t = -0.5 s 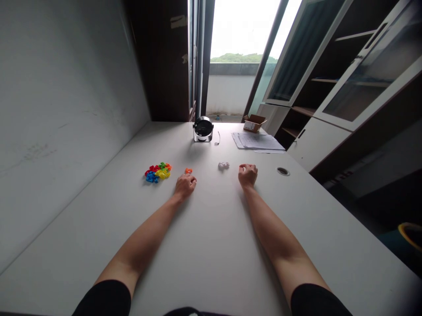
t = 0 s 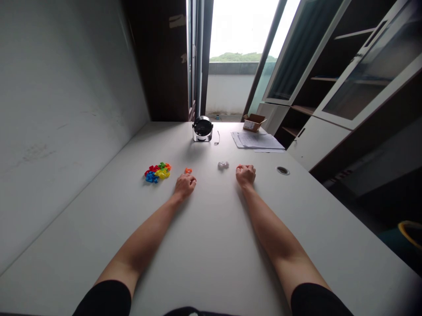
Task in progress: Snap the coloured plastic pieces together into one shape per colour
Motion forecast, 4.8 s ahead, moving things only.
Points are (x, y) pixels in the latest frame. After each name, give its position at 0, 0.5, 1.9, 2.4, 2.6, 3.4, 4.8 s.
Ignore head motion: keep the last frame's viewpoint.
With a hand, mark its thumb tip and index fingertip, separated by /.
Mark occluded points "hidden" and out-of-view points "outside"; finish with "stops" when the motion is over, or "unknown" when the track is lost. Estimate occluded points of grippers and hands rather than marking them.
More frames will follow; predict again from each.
left hand: (195, 181)/(196, 183) (195, 181)/(196, 183) (193, 182)/(194, 172) (193, 181)/(194, 173) (193, 182)/(194, 174) (193, 182)/(194, 177) (193, 182)/(196, 177)

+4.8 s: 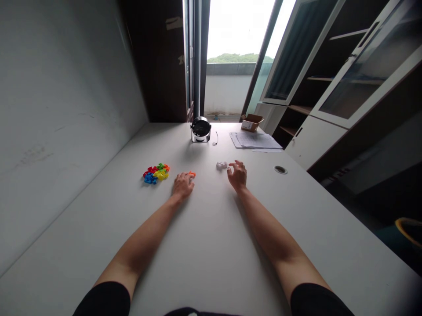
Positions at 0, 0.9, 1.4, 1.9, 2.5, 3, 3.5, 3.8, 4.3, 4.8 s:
orange plastic piece: (192, 175) (199, 174) (202, 178) (205, 178) (208, 179) (210, 180) stops
left hand: (192, 182)/(194, 177) (198, 187)/(201, 175) (198, 188)/(202, 178) (198, 190)/(206, 183) stops
right hand: (231, 169)/(230, 166) (217, 176)/(215, 177) (215, 178)/(213, 177) (211, 182)/(208, 176) (211, 181)/(211, 180) (212, 179)/(211, 180) stops

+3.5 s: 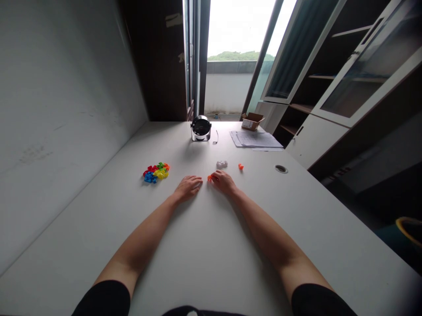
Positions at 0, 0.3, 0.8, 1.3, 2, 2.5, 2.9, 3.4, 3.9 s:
right hand: (213, 177)/(212, 179) (212, 178)/(211, 177) (213, 177)/(214, 180) (214, 177)/(214, 178) (216, 176)/(216, 178) (217, 175)/(218, 176) (219, 174)/(219, 177) (221, 174)/(220, 173) (216, 177)/(216, 177)

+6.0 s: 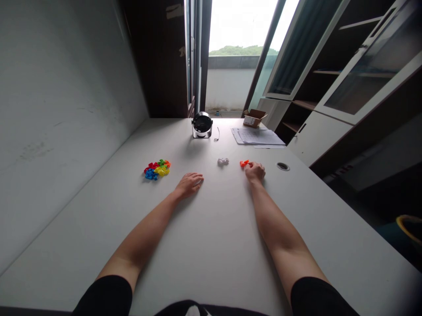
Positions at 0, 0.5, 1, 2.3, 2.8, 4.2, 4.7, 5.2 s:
orange plastic piece: (167, 163) (167, 163) (167, 163) (167, 162) hidden (171, 166) (171, 167) (180, 171)
right hand: (249, 165)/(249, 166) (249, 166)/(249, 164) (251, 165)/(251, 163) (211, 176)/(207, 176) stops

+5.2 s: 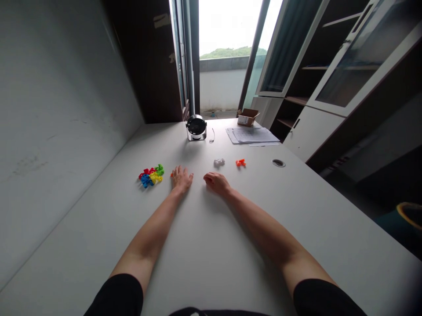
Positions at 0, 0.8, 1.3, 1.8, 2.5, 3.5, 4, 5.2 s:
orange plastic piece: (176, 175) (193, 175) (199, 175) stops
left hand: (193, 174)/(188, 169) (194, 176)/(193, 175) (200, 176)/(201, 176) (200, 178)/(202, 180) (199, 176)/(201, 178) stops
right hand: (208, 179)/(205, 180) (209, 179)/(205, 180) (207, 179)/(204, 172) (205, 179)/(202, 175) (204, 178)/(202, 174) (204, 177)/(208, 182) (205, 178)/(204, 173) (205, 179)/(206, 179)

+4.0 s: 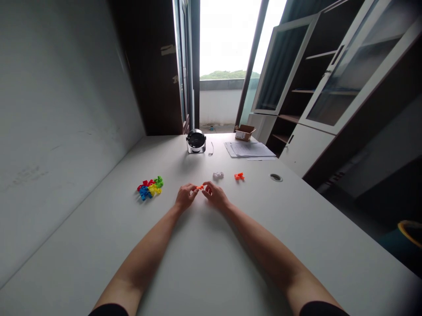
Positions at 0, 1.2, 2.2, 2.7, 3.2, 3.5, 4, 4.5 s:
right hand: (204, 191)/(203, 187) (204, 192)/(205, 193) (202, 194)/(205, 196) (202, 193)/(206, 196) (203, 190)/(207, 196) (204, 190)/(203, 187) (203, 192)/(202, 187) (203, 192)/(203, 191)

